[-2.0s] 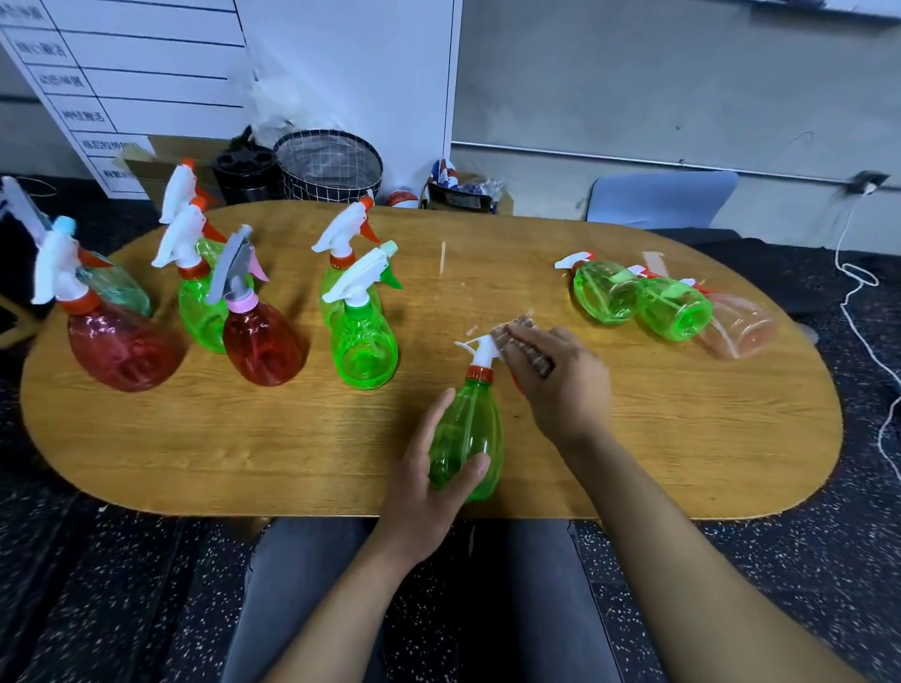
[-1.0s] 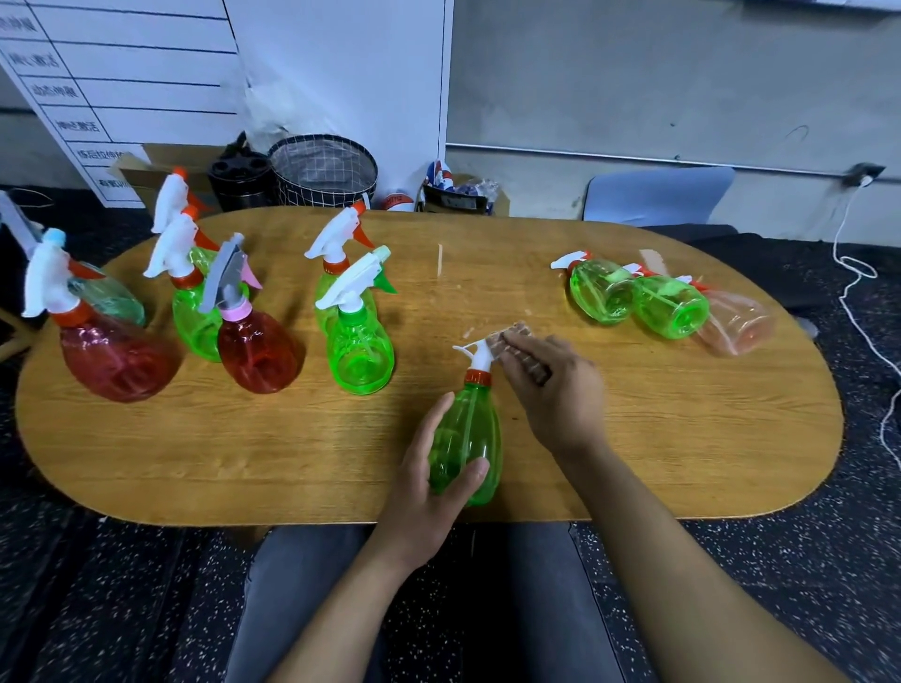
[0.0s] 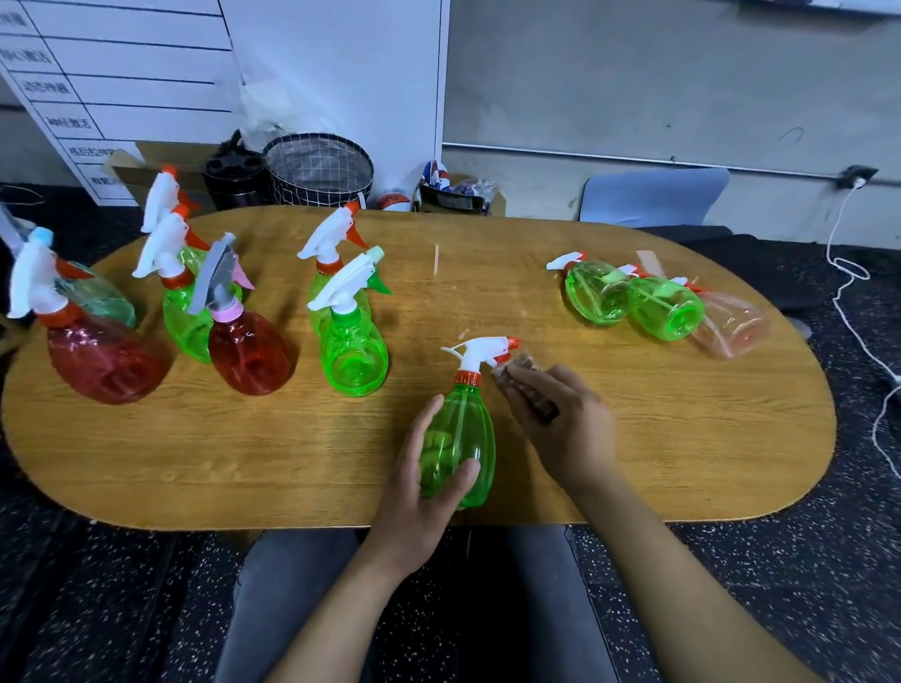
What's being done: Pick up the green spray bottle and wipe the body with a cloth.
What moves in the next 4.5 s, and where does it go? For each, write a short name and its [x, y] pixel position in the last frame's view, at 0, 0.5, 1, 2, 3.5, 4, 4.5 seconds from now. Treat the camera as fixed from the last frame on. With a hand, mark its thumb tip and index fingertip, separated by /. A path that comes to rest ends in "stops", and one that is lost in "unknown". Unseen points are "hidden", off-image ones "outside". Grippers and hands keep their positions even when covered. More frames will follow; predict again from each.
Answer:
green spray bottle with white and red trigger head: [460, 435] [462, 436] [465, 440] [477, 329] [490, 18] [509, 61] [516, 136]
brown striped cloth: [524, 384] [543, 350] [548, 339] [550, 326] outside [606, 16] [597, 78]
left hand: [478, 466]/[446, 399] [481, 469]/[446, 399] [485, 475]/[451, 404] [517, 399]/[456, 261] [560, 13]/outside [547, 80]/outside [572, 168]/outside
right hand: [510, 391]/[516, 369] [528, 351]/[530, 332] [536, 333]/[535, 317] [532, 270]/[512, 265] outside [596, 51]/outside [588, 113]/[579, 60]

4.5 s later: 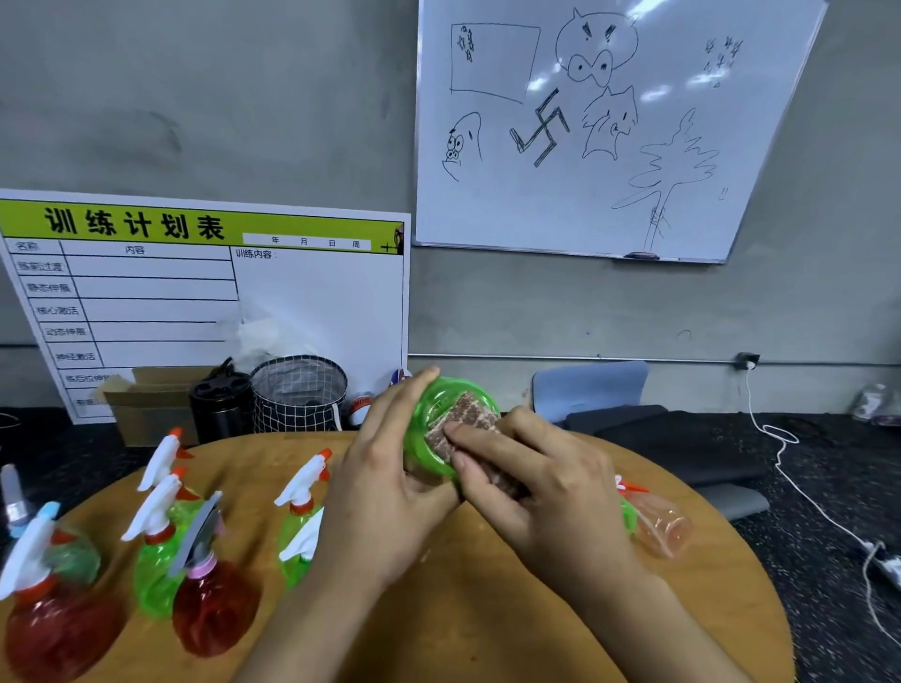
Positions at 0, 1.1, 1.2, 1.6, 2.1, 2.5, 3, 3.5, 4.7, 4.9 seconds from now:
green spray bottle with white and red trigger head: [443, 417] [363, 654] [345, 679] [314, 649] [310, 590] [308, 578] stops
green spray bottle with white and red trigger head: [541, 496] [541, 496] [541, 496] [541, 496] [541, 496] [541, 496] [541, 496] [544, 497] [418, 622] [406, 634]
brown striped cloth: [469, 434] outside outside [363, 676] [374, 647] [452, 646] [608, 547] [613, 537] [452, 660] [443, 672]
left hand: [468, 471]/[440, 370] outside/[335, 619] outside/[321, 635] outside/[280, 612] [319, 628]/[266, 566] [398, 639]/[338, 579] [559, 512]/[522, 457] [565, 517]/[563, 475] [417, 656]/[400, 591] [412, 679]/[390, 603]
right hand: [466, 453]/[458, 424] [408, 646]/[399, 641] [387, 659]/[380, 650] [354, 629]/[349, 620] [368, 602]/[363, 592] [442, 600]/[437, 585] [601, 511]/[598, 504] [605, 513]/[604, 502] [463, 614]/[455, 592] [453, 627]/[447, 601]

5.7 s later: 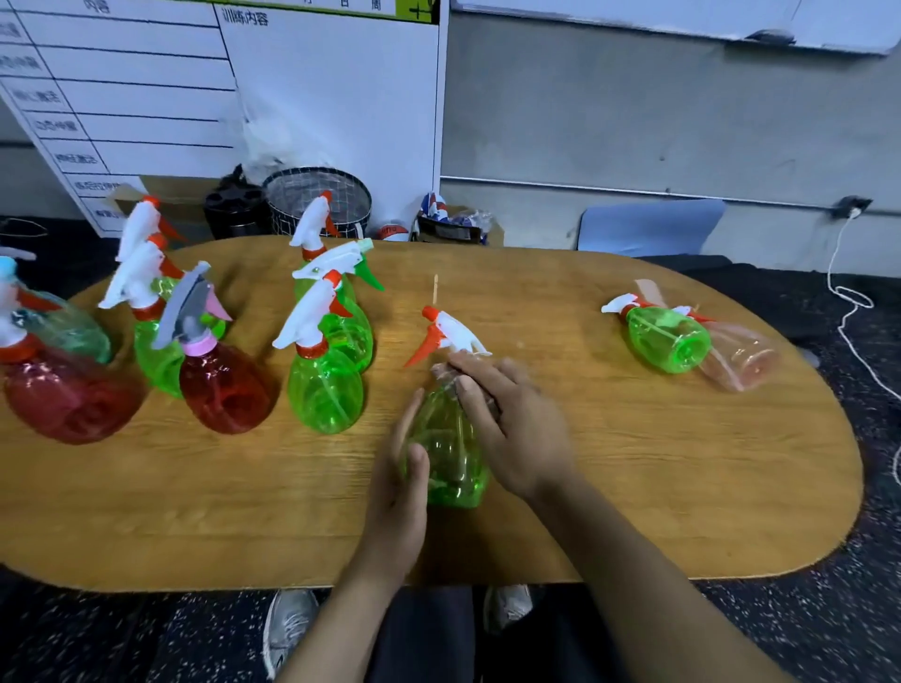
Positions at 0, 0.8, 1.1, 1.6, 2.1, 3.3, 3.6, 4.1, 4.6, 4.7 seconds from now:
green spray bottle with white and red trigger head: [450, 434] [443, 446] [438, 428] [441, 436] [444, 443] [440, 446] [435, 429] [433, 450] stops
brown striped cloth: [458, 380] [450, 398] [427, 484] [443, 444] [469, 406] [444, 384] [422, 455] [440, 402] [459, 398] [456, 400]
left hand: [424, 431]/[419, 389] [388, 442]/[425, 396] [376, 430]/[412, 390] [394, 427]/[422, 390] [387, 433]/[428, 394] [414, 442]/[423, 392] [392, 428]/[417, 388] [383, 429]/[421, 390] [378, 432]/[420, 391] [374, 434]/[419, 392]
right hand: [466, 378]/[453, 353] [446, 399]/[438, 375] [431, 505]/[408, 475] [444, 470]/[427, 436] [467, 413]/[456, 380] [462, 387]/[447, 363] [416, 484]/[405, 452] [437, 406]/[428, 379] [459, 395]/[445, 366] [456, 384]/[445, 367]

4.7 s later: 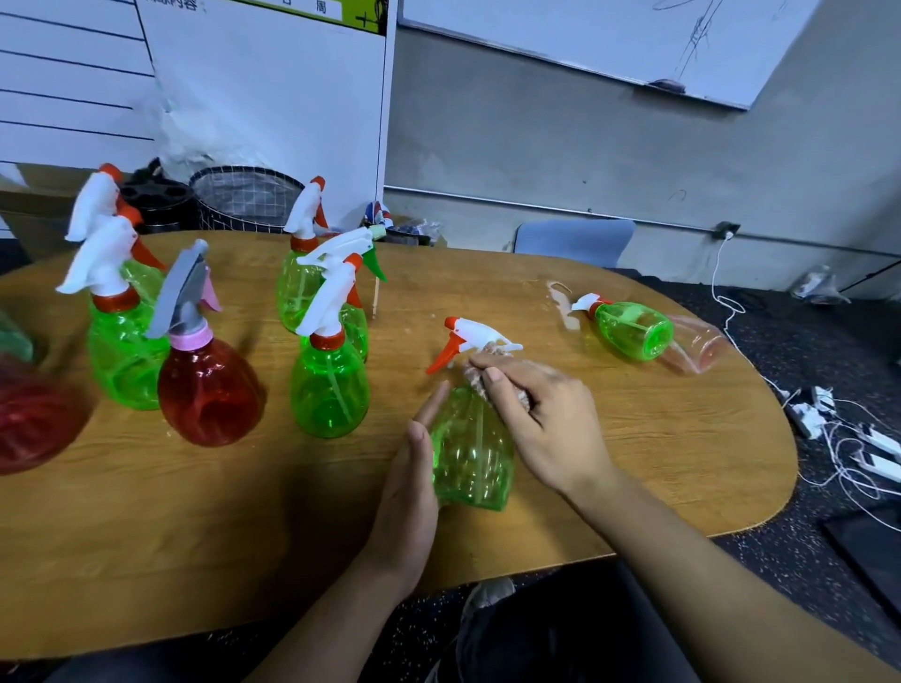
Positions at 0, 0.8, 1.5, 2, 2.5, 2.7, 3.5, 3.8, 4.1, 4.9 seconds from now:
green spray bottle with white and red trigger head: [472, 439] [471, 442] [460, 422] [470, 426] [461, 416] [467, 433] [470, 434] [461, 427] [467, 418] [471, 423]
brown striped cloth: [493, 383] [487, 386] [515, 455] [516, 385] [459, 464] [490, 395] [499, 374] [475, 419] [466, 474] [518, 451]
left hand: [427, 419]/[449, 379] [435, 417]/[452, 380] [483, 436]/[437, 373] [444, 435]/[447, 381] [431, 417]/[436, 378] [440, 420]/[448, 378] [440, 418]/[448, 376] [434, 418]/[441, 380] [441, 412]/[443, 378] [453, 421]/[444, 374]
right hand: [496, 366]/[475, 352] [489, 375]/[471, 359] [528, 415]/[521, 404] [533, 374]/[512, 355] [455, 489]/[429, 457] [501, 404]/[480, 369] [504, 376]/[485, 344] [474, 438]/[451, 405] [471, 494]/[445, 467] [535, 412]/[520, 398]

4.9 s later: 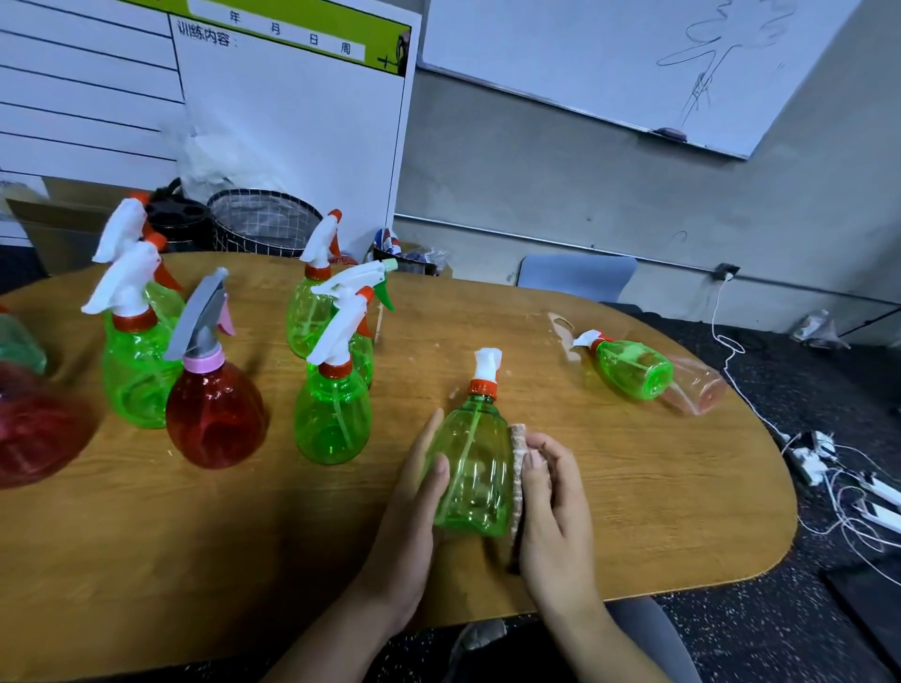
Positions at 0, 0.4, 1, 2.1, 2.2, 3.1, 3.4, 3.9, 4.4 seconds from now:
brown striped cloth: [517, 490] [479, 412] [501, 442] [491, 471] [477, 512] [504, 484] [510, 530] [517, 424] [457, 504]
left hand: [454, 456]/[446, 408] [448, 457]/[451, 411] [445, 464]/[452, 417] [443, 458]/[452, 415] [445, 462]/[456, 417] [458, 457]/[449, 412] [479, 481]/[454, 414] [439, 459]/[453, 417] [411, 449]/[452, 416]
right hand: [535, 451]/[520, 436] [488, 420]/[470, 393] [503, 462]/[484, 417] [488, 495]/[465, 455] [474, 536]/[448, 502] [503, 495]/[486, 467] [528, 483]/[518, 461] [533, 417]/[518, 384] [455, 538]/[432, 508]

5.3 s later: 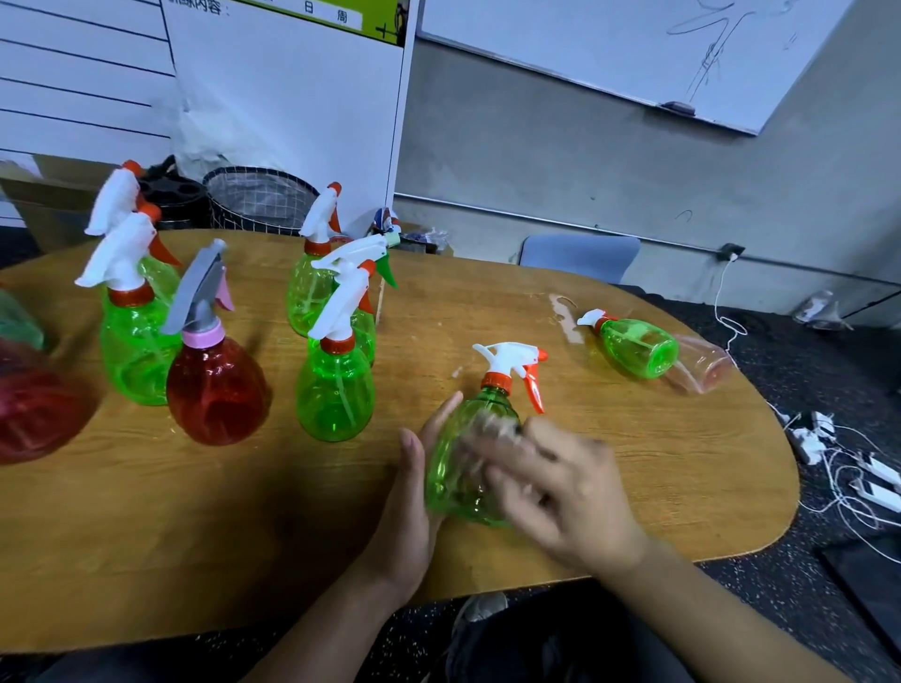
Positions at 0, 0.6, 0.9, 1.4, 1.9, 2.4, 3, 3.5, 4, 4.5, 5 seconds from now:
green spray bottle with white and red trigger head: [472, 445] [470, 437] [464, 439] [471, 431] [469, 446] [475, 443] [476, 434] [473, 437] [462, 429] [471, 439] [472, 421]
brown striped cloth: [487, 441] [472, 481] [517, 461] [524, 441] [490, 403] [500, 393] [489, 445] [489, 427] [537, 469] [537, 456] [521, 459]
left hand: [428, 422]/[456, 396] [416, 417]/[453, 388] [475, 440]/[449, 389] [479, 439]/[449, 385] [454, 437]/[453, 390] [444, 428]/[449, 387] [464, 424]/[456, 386] [446, 429]/[453, 389] [442, 419]/[439, 382] [482, 453]/[450, 388] [443, 414]/[449, 383]
right hand: [496, 456]/[474, 430] [467, 508]/[445, 474] [525, 464]/[503, 439] [528, 435]/[521, 400] [492, 423]/[475, 387] [505, 394]/[489, 351] [494, 471]/[468, 434] [484, 459]/[463, 418] [552, 509]/[530, 421] [531, 448]/[559, 380] [530, 428]/[543, 413]

